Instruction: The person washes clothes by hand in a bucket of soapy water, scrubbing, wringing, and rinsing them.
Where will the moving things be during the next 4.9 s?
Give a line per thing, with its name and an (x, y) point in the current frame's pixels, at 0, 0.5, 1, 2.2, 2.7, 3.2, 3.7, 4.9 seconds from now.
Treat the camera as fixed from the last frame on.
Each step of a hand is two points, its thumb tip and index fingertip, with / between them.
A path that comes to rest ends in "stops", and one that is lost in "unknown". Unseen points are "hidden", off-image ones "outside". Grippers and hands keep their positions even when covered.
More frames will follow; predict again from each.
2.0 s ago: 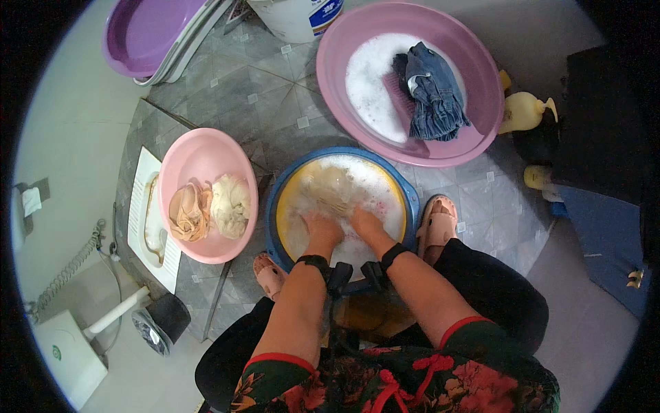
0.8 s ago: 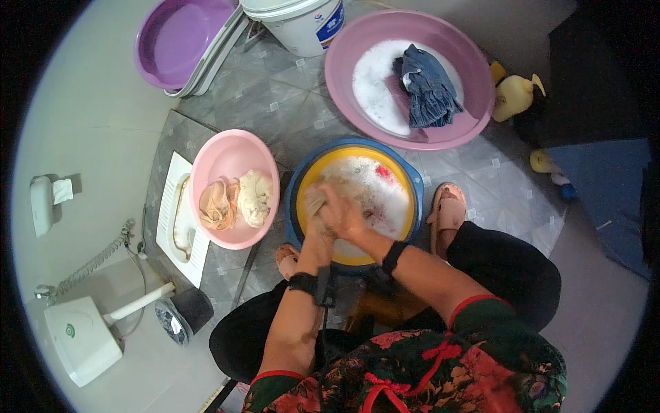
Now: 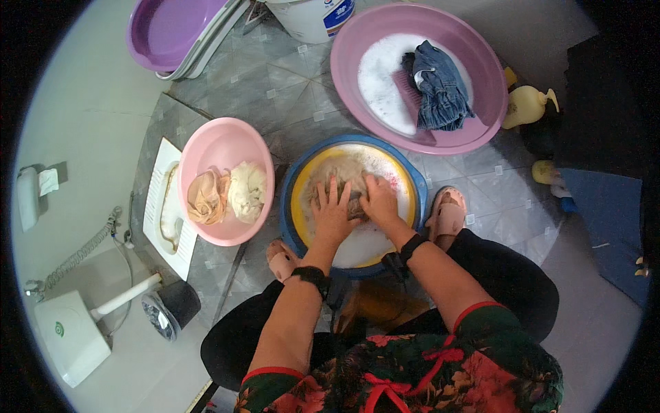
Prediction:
beige garment: (340, 182) (348, 201) (342, 191) (340, 199) (337, 183) (335, 219) (344, 219) (342, 215)
left hand: (356, 220)/(349, 183) (345, 219)/(342, 215) (303, 205)/(317, 199) (351, 232)/(344, 209) (307, 184)/(326, 193) (305, 199)/(313, 185) (319, 228)/(323, 221) (324, 206)/(332, 201)
right hand: (364, 194)/(366, 176) (364, 205)/(364, 201) (302, 224)/(296, 211) (362, 208)/(361, 204) (326, 217)/(324, 206) (361, 186)/(347, 191) (384, 168)/(368, 169) (305, 220)/(312, 208)

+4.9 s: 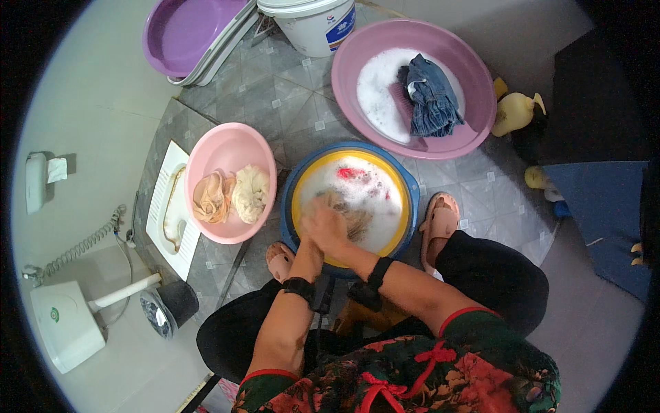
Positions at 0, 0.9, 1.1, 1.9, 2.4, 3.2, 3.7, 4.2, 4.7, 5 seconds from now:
beige garment: (340, 214) (335, 227) (341, 233) (338, 225) (347, 214) (356, 213) (341, 206) (349, 228) (332, 210) (333, 210)
left hand: (324, 206)/(331, 202) (346, 224)/(342, 227) (343, 214)/(339, 215) (320, 213)/(331, 205) (332, 203)/(341, 200) (336, 195)/(346, 193) (337, 201)/(327, 184) (343, 224)/(340, 221) (304, 196)/(317, 194) (319, 208)/(330, 206)
right hand: (306, 216)/(313, 206) (354, 206)/(355, 203) (360, 198)/(359, 196) (310, 204)/(316, 199) (345, 189)/(357, 184) (318, 207)/(321, 202) (354, 191)/(365, 188) (353, 205)/(355, 206) (294, 212)/(300, 209) (335, 194)/(336, 196)

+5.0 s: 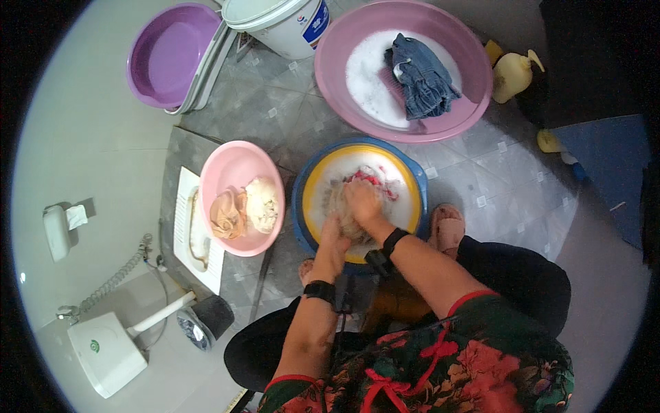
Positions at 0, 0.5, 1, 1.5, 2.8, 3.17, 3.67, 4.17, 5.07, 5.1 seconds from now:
beige garment: (343, 210) (362, 203) (347, 207) (348, 201) (335, 202) (344, 205) (347, 208) (350, 198) (341, 207) (336, 206)
left hand: (329, 210)/(340, 206) (335, 192)/(342, 191) (320, 205)/(312, 203) (322, 209)/(318, 207) (332, 194)/(322, 178) (307, 203)/(320, 198) (324, 209)/(335, 201) (353, 217)/(341, 196) (327, 198)/(330, 196) (320, 203)/(326, 199)
right hand: (342, 194)/(344, 195) (369, 163)/(368, 169) (350, 180)/(352, 173) (358, 164)/(361, 157) (321, 171)/(324, 166) (306, 216)/(311, 208) (322, 209)/(327, 203) (366, 186)/(370, 176) (323, 213)/(322, 203) (313, 219)/(312, 209)

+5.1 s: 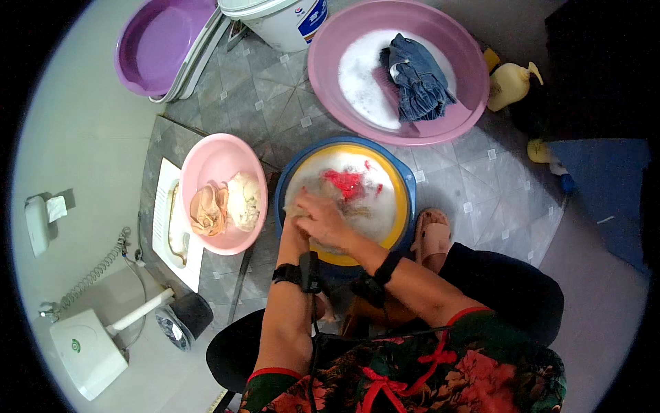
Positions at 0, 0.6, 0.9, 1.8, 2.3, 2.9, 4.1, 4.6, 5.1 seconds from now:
beige garment: (322, 206) (325, 203) (339, 191) (317, 208) (325, 203) (341, 220) (326, 210) (339, 196) (340, 208)
left hand: (305, 203)/(311, 199) (306, 194)/(323, 188) (337, 201)/(320, 182) (292, 192)/(307, 188) (305, 195)/(317, 189) (344, 224)/(340, 208) (317, 215)/(304, 199) (307, 200)/(322, 204) (321, 207)/(332, 204)
right hand: (298, 220)/(297, 209) (327, 191)/(329, 180) (353, 190)/(357, 179) (282, 225)/(283, 214) (327, 190)/(330, 186) (354, 203)/(355, 201) (340, 196)/(329, 166) (324, 216)/(324, 194) (334, 205)/(343, 196)

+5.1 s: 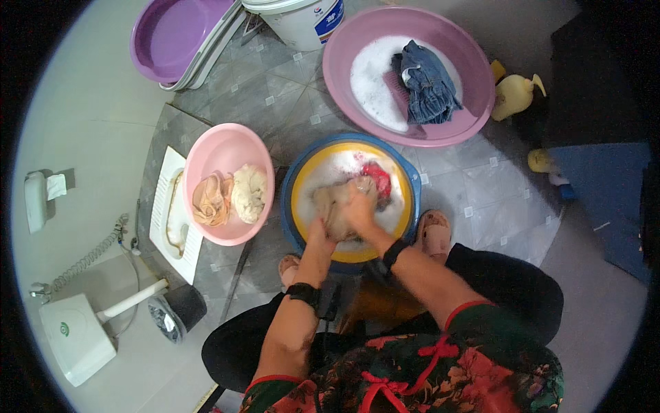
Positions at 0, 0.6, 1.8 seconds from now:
left hand: (321, 205)/(332, 202) (337, 212)/(322, 188) (326, 198)/(336, 194)
right hand: (334, 202)/(343, 194) (366, 194)/(373, 179) (333, 197)/(342, 188)

